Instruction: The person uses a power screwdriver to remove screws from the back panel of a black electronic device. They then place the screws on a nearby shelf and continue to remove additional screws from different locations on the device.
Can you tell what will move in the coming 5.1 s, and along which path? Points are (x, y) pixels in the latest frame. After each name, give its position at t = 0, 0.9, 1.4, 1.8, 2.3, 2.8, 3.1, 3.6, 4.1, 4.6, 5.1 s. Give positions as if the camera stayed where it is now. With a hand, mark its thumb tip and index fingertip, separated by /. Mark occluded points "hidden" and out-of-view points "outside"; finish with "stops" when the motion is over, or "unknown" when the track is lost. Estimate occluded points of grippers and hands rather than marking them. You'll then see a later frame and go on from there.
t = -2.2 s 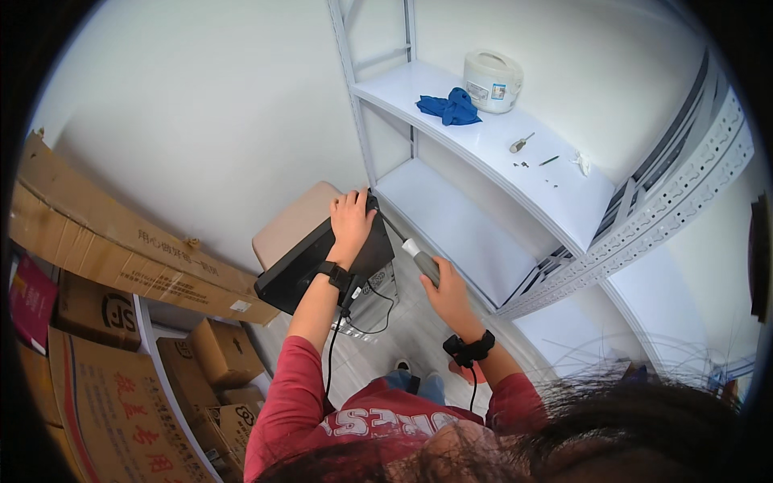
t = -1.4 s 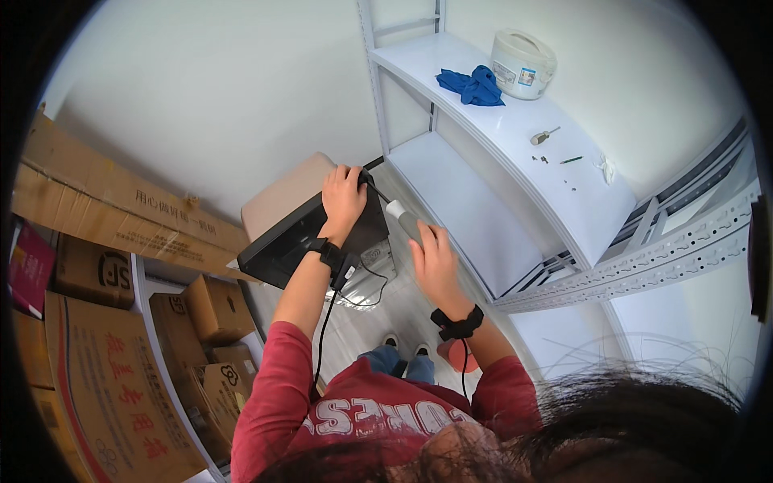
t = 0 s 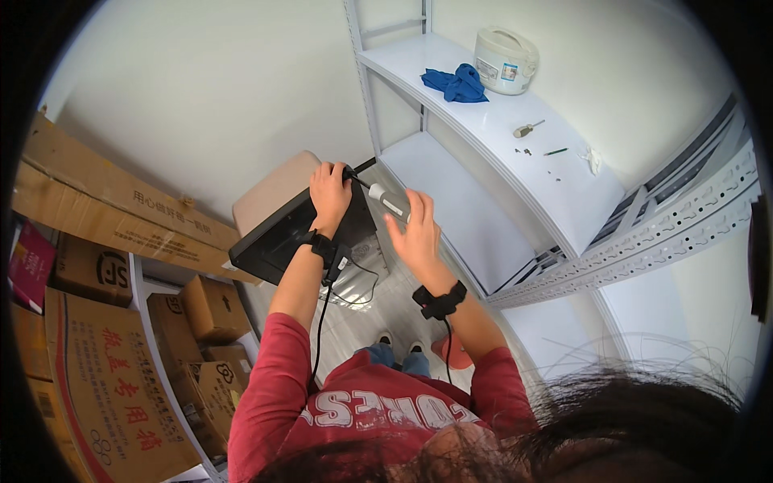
gray and white screwdriver with black shaft: (385, 198) (388, 203) (390, 206) (382, 209) (371, 206) (386, 201) (383, 200) (387, 199) (396, 208) (420, 197) (521, 208)
left hand: (347, 179)/(343, 166) (350, 182)/(346, 167) (350, 182)/(346, 168) (350, 181)/(346, 168) (345, 178)/(341, 165) (350, 180)/(345, 166) (350, 179)/(345, 165) (351, 180)/(347, 167) (355, 181)/(350, 167) (383, 186)/(384, 168) (509, 201)/(527, 188)
right hand: (393, 211)/(403, 194) (393, 220)/(410, 207) (399, 223)/(416, 211) (389, 231)/(397, 211) (375, 233)/(388, 207) (393, 218)/(402, 201) (393, 224)/(401, 202) (400, 217)/(415, 198) (407, 216)/(419, 209) (433, 214)/(445, 206) (511, 227)/(528, 214)

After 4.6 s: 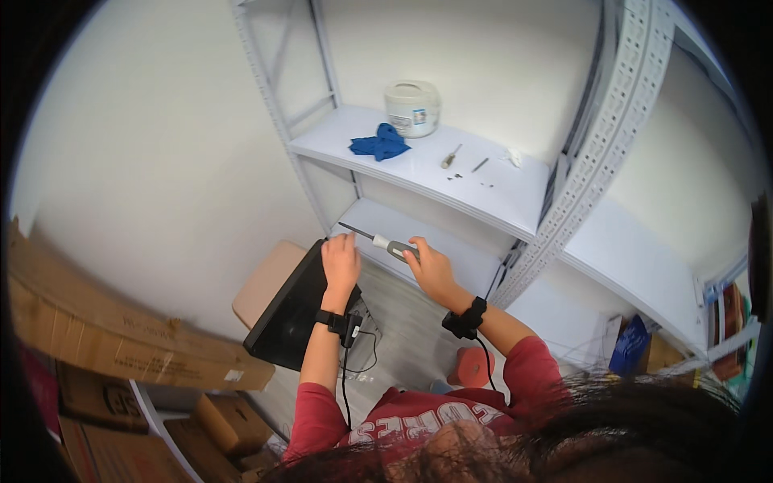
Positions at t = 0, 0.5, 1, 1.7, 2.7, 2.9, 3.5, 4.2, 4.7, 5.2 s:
gray and white screwdriver with black shaft: (390, 245) (470, 221) (496, 189) (486, 186) (427, 217) (403, 252) (341, 358) (356, 354) (381, 365) (385, 367)
left hand: (356, 249)/(352, 234) (459, 220)/(468, 204) (473, 196)/(475, 187) (473, 193)/(475, 189) (431, 237)/(436, 232) (408, 269)/(414, 264) (347, 357)/(353, 358) (341, 355)/(343, 355) (308, 362)/(315, 362) (314, 362)/(320, 362)
right hand: (405, 254)/(412, 244) (469, 239)/(478, 223) (491, 200)/(499, 197) (488, 194)/(490, 192) (432, 229)/(433, 224) (406, 264)/(409, 256) (350, 364)/(348, 354) (363, 367)/(362, 351) (390, 377)/(385, 359) (394, 380)/(388, 363)

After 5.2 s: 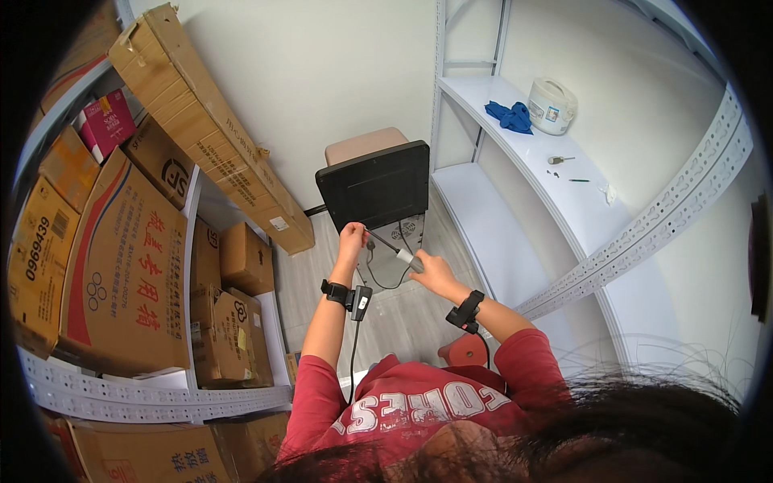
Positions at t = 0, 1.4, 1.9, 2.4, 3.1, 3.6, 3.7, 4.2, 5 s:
gray and white screwdriver with black shaft: (411, 260) (420, 267) (406, 259) (383, 258) (379, 258) (374, 257) (372, 256) (351, 261) (352, 257)
left hand: (361, 222)/(364, 226) (370, 236)/(373, 237) (343, 249)/(348, 244) (342, 252)/(336, 244) (349, 225)/(336, 217) (351, 225)/(340, 218) stops
right hand: (410, 275)/(416, 258) (422, 278)/(425, 265) (412, 273)/(415, 257) (390, 270)/(392, 256) (385, 266)/(386, 257) (378, 265)/(379, 256) (378, 265)/(378, 256) (358, 267)/(350, 267) (361, 262)/(351, 262)

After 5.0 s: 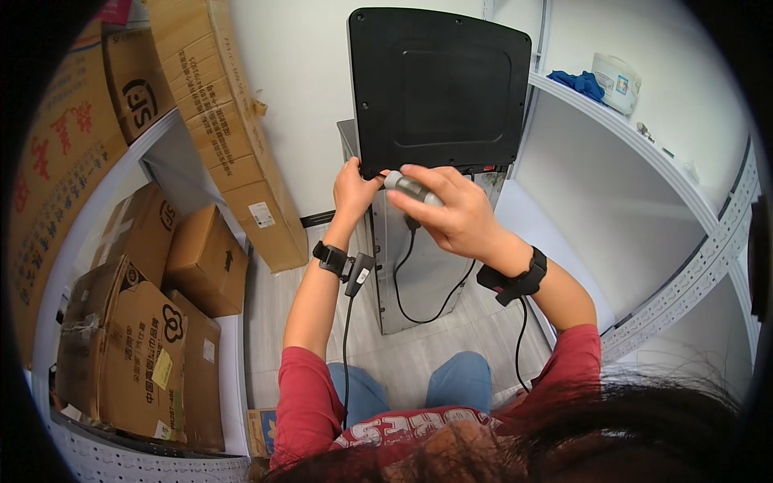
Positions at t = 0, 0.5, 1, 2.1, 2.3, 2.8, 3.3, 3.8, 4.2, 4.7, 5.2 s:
gray and white screwdriver with black shaft: (403, 185) (407, 182) (412, 173) (390, 194) (395, 184) (385, 178) (391, 185) (399, 188) (415, 188) (390, 187) (389, 188)
right hand: (422, 206)/(401, 190) (416, 195)/(410, 166) (425, 190)/(420, 154) (391, 218)/(365, 207) (383, 211)/(368, 186) (377, 203)/(377, 167) (407, 209)/(396, 186) (413, 214)/(405, 193) (418, 204)/(431, 187) (410, 211)/(401, 200) (396, 206)/(414, 195)

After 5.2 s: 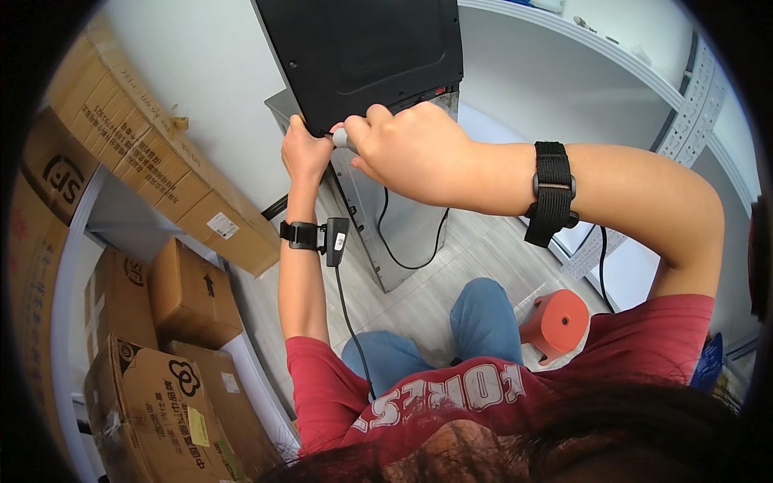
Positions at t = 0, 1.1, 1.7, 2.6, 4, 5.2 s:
gray and white screwdriver with black shaft: (345, 139) (361, 134) (351, 137) (349, 129) (343, 126) (336, 129)
left hand: (329, 129)/(307, 127) (336, 126)/(308, 127) (341, 126)/(307, 128) (333, 129)/(305, 126) (337, 139)/(331, 122) (326, 145)/(315, 120)
right hand: (360, 155)/(376, 137) (385, 158)/(372, 134) (401, 153)/(378, 130) (405, 139)/(373, 118) (369, 139)/(358, 130) (342, 140)/(355, 111)

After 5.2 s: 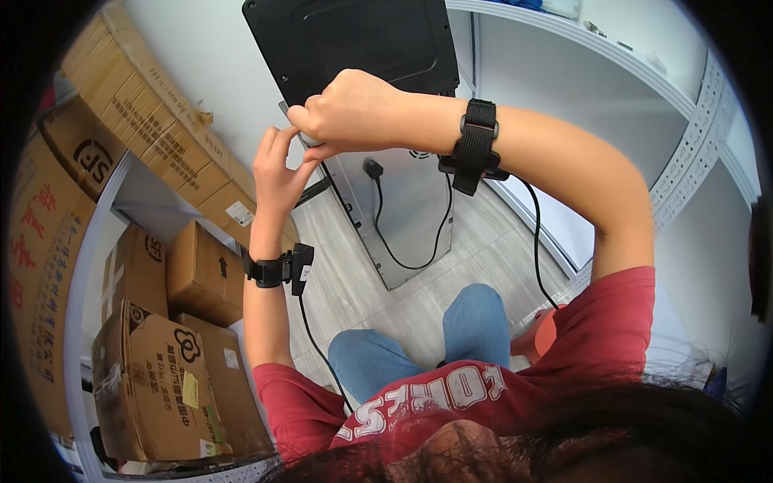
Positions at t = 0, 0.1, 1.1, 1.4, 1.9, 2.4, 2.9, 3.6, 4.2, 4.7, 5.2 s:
gray and white screwdriver with black shaft: (310, 138) (310, 133) (337, 142) (346, 150) (356, 149) (368, 159) (363, 154) (361, 158) (389, 133) (382, 146) (411, 165)
left hand: (312, 149)/(300, 128) (310, 143)/(300, 123) (331, 151)/(329, 126) (344, 160)/(342, 134) (364, 163)/(354, 142) (373, 171)/(365, 144) (310, 145)/(297, 137) (313, 136)/(305, 140) (311, 139)/(305, 141) (347, 157)/(342, 158) (374, 184)/(382, 179)
right hand: (317, 147)/(325, 122) (316, 137)/(322, 115) (329, 169)/(367, 135) (363, 169)/(347, 154) (380, 176)/(365, 150) (387, 186)/(389, 156) (379, 176)/(397, 158) (395, 174)/(376, 149) (413, 155)/(420, 125) (410, 167)/(414, 138) (434, 183)/(435, 158)

